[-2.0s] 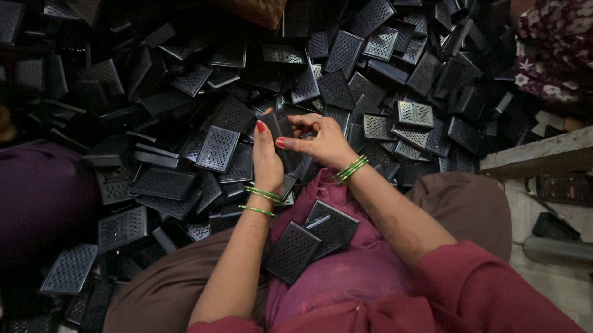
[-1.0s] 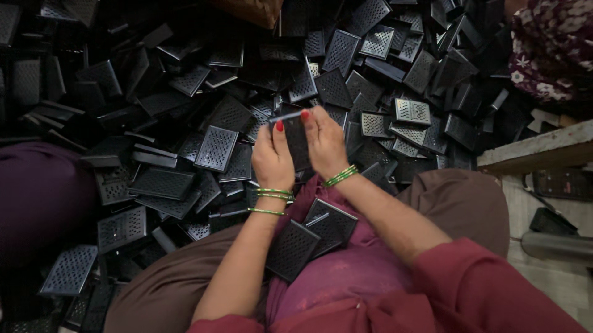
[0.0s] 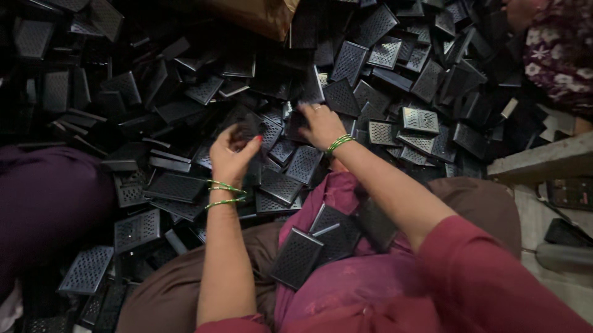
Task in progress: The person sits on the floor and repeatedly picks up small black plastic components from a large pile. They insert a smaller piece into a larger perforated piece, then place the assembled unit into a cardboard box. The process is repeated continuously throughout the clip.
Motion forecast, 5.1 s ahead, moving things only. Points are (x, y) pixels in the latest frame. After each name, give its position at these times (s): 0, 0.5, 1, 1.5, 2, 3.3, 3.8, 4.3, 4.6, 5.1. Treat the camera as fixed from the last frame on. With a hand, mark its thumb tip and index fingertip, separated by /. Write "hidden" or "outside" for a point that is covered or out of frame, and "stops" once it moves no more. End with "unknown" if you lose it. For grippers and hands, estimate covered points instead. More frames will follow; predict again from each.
black perforated case half: (245, 132) (267, 138) (280, 137) (282, 135) (285, 131) (344, 216) (354, 243) stops
black plastic case half: (297, 125) (283, 124) (291, 121) (292, 121) (290, 121) (344, 215) (359, 242) stops
black perforated case half: hidden (214, 157) (214, 157) (214, 157) (214, 157) (212, 158) (252, 135) (236, 128) (199, 129) (218, 134)
black plastic case half: hidden hidden hidden hidden hidden hidden hidden hidden (237, 129) (272, 136)
left hand: (258, 141)/(242, 125) (283, 147)/(270, 123) (294, 154)/(285, 119) (296, 158)/(288, 120) (297, 155)/(281, 115) (247, 150)/(227, 145) (244, 140)/(244, 138) (221, 123)/(225, 121) (176, 128)/(199, 119) (188, 123)/(213, 114)
right hand: (299, 132)/(299, 108) (282, 127)/(287, 116) (299, 143)/(300, 109) (299, 145)/(302, 109) (298, 144)/(300, 110) (361, 220)/(346, 200) (275, 151)/(272, 111) (242, 142)/(245, 125) (240, 138)/(227, 111) (270, 119)/(274, 110)

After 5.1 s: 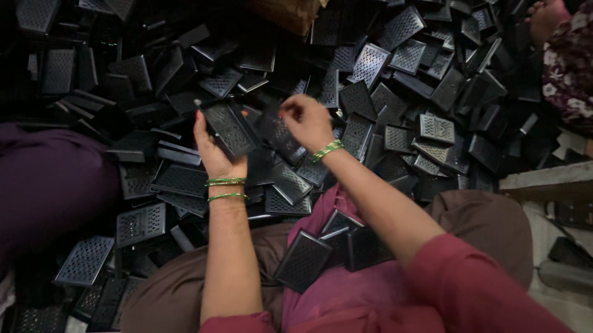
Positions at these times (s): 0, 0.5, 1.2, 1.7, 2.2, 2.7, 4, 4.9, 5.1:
black perforated case half: (228, 128) (240, 122) (267, 120) (272, 126) (292, 121) (295, 129) (263, 137) (245, 129) (246, 120)
black plastic case half: (281, 132) (247, 157) (276, 121) (280, 124) (292, 120) (294, 128) (267, 143) (258, 154) (273, 128)
left hand: (197, 114)/(223, 106) (211, 113)/(250, 112) (247, 118)/(270, 100) (246, 120)/(276, 101) (286, 119)/(286, 110) (277, 120)/(275, 127) (240, 120)/(258, 106) (217, 121)/(233, 101) (222, 124)/(237, 94)
right hand: (280, 114)/(284, 106) (246, 177)/(241, 139) (266, 138)/(275, 93) (269, 135)/(275, 96) (301, 114)/(302, 86) (309, 110)/(311, 100) (258, 154)/(273, 130) (249, 175)/(248, 137) (266, 147)/(269, 105)

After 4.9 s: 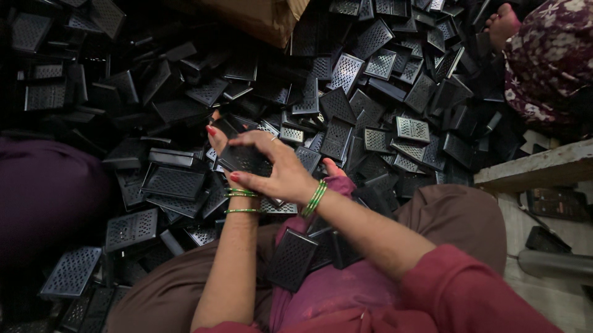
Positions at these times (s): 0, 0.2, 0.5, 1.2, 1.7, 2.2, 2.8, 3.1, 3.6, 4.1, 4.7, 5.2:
black perforated plastic case: hidden hidden hidden hidden hidden hidden hidden hidden (358, 197) (350, 202) (351, 204) (352, 207)
black perforated plastic case: (292, 259) (292, 259) (292, 259) (292, 259) (292, 259) (292, 259) (292, 259) (283, 263) (330, 241) (331, 246) (281, 219) (307, 226)
black perforated plastic case: (322, 239) (322, 239) (322, 239) (322, 239) (322, 239) (322, 239) (322, 239) (322, 239) (341, 224) (329, 232) (310, 220) (335, 231)
black perforated case half: (348, 248) (348, 248) (348, 248) (348, 248) (348, 248) (348, 248) (348, 248) (340, 255) (349, 216) (340, 218) stops
black perforated case half: (232, 137) (232, 127) (253, 129) (251, 127) (253, 128) (278, 127) (352, 228) (332, 247) (350, 208) (341, 210) stops
black plastic case half: (245, 159) (258, 134) (263, 129) (262, 127) (260, 128) (278, 127) (352, 228) (332, 247) hidden hidden hidden hidden
left hand: (205, 131)/(220, 112) (209, 132)/(223, 104) (231, 133)/(242, 103) (232, 137)/(236, 104) (239, 139)/(237, 107) (270, 132)/(266, 133) (294, 237)/(284, 206) (280, 264)/(272, 228) (313, 256)/(300, 219) (317, 262)/(290, 207) (269, 221)/(268, 204) (291, 226)/(297, 212)
right hand: (236, 179)/(235, 143) (252, 152)/(254, 112) (257, 142)/(263, 106) (258, 146)/(263, 101) (258, 142)/(258, 107) (291, 115)/(292, 115) (348, 234)/(346, 211) (332, 267)/(320, 228) (352, 203)/(355, 190) (342, 206)/(340, 184) (344, 205)/(340, 193) (345, 206)/(337, 196)

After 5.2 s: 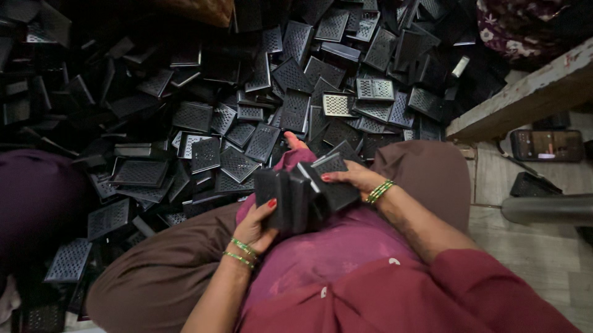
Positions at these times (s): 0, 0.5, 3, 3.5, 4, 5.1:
black perforated plastic case: (335, 179) (343, 163) hidden hidden hidden hidden
black perforated plastic case: (272, 199) (308, 179) hidden hidden hidden hidden
black perforated plastic case: (296, 201) (329, 182) hidden hidden hidden hidden
black perforated case half: (317, 190) (342, 177) hidden hidden hidden hidden
black perforated case half: (325, 185) (342, 170) hidden hidden hidden hidden
black perforated plastic case: hidden hidden hidden hidden (323, 130) (306, 133)
left hand: (273, 203)/(280, 190) (307, 181)/(311, 170) outside (177, 145)/(157, 140) (236, 161)/(213, 143) (258, 106)/(234, 100)
right hand: (326, 178)/(321, 170) (336, 162)/(339, 148) unknown

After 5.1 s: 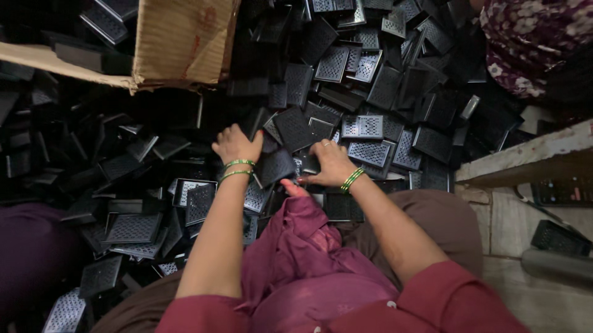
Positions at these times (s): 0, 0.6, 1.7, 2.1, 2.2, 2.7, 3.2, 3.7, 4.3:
black perforated plastic case: (309, 165) (271, 198) (265, 218) (277, 202) (275, 199) (271, 238) (289, 269) stops
black perforated case half: hidden hidden hidden hidden hidden hidden (341, 93) (255, 191) (250, 205)
left hand: (261, 135)/(237, 129) (287, 228)/(269, 200) (287, 235)/(262, 202) (288, 227)/(280, 213) (276, 218)/(270, 207) (263, 223)/(261, 219) (287, 232)/(278, 220) (223, 201)/(245, 198) (228, 201)/(257, 193)
right hand: (301, 181)/(314, 153) (270, 195)/(270, 176) (260, 244)/(261, 194) (276, 190)/(283, 184) (278, 186)/(287, 182) (294, 166)/(302, 166) (340, 113)/(344, 105) (256, 250)/(235, 236) (262, 233)/(259, 225)

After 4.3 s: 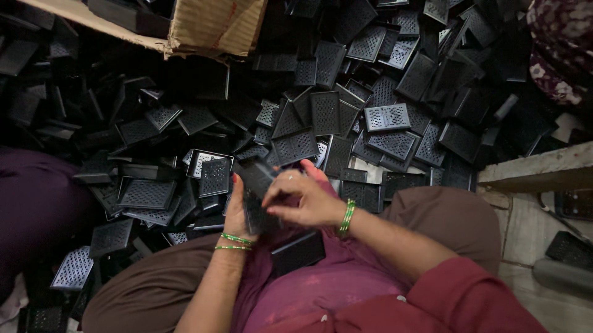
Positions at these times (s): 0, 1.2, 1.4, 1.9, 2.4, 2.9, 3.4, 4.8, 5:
black perforated case half: (262, 185) (267, 184) (268, 183) (273, 185) (273, 185) (280, 174) (268, 196) (269, 263) (269, 263)
black plastic case half: (255, 199) (261, 184) (262, 183) (267, 187) (268, 186) (280, 174) (268, 196) (269, 263) (269, 263)
black perforated case half: hidden hidden hidden hidden hidden hidden hidden (175, 183) (194, 245)
left hand: (240, 178)/(269, 173) (267, 187)/(262, 173) (263, 185)/(262, 174) (270, 190)/(268, 175) (269, 192)/(268, 178) (276, 187)/(280, 180) (261, 217)/(258, 199) (151, 176)/(168, 176) (177, 209)/(175, 217)
right hand: (272, 213)/(270, 205) (276, 184)/(271, 170) (274, 187)/(269, 167) (282, 196)/(272, 162) (283, 198)/(272, 163) (282, 173)/(293, 163) (276, 196)/(276, 185) (340, 121)/(347, 102) (350, 112)/(356, 98)

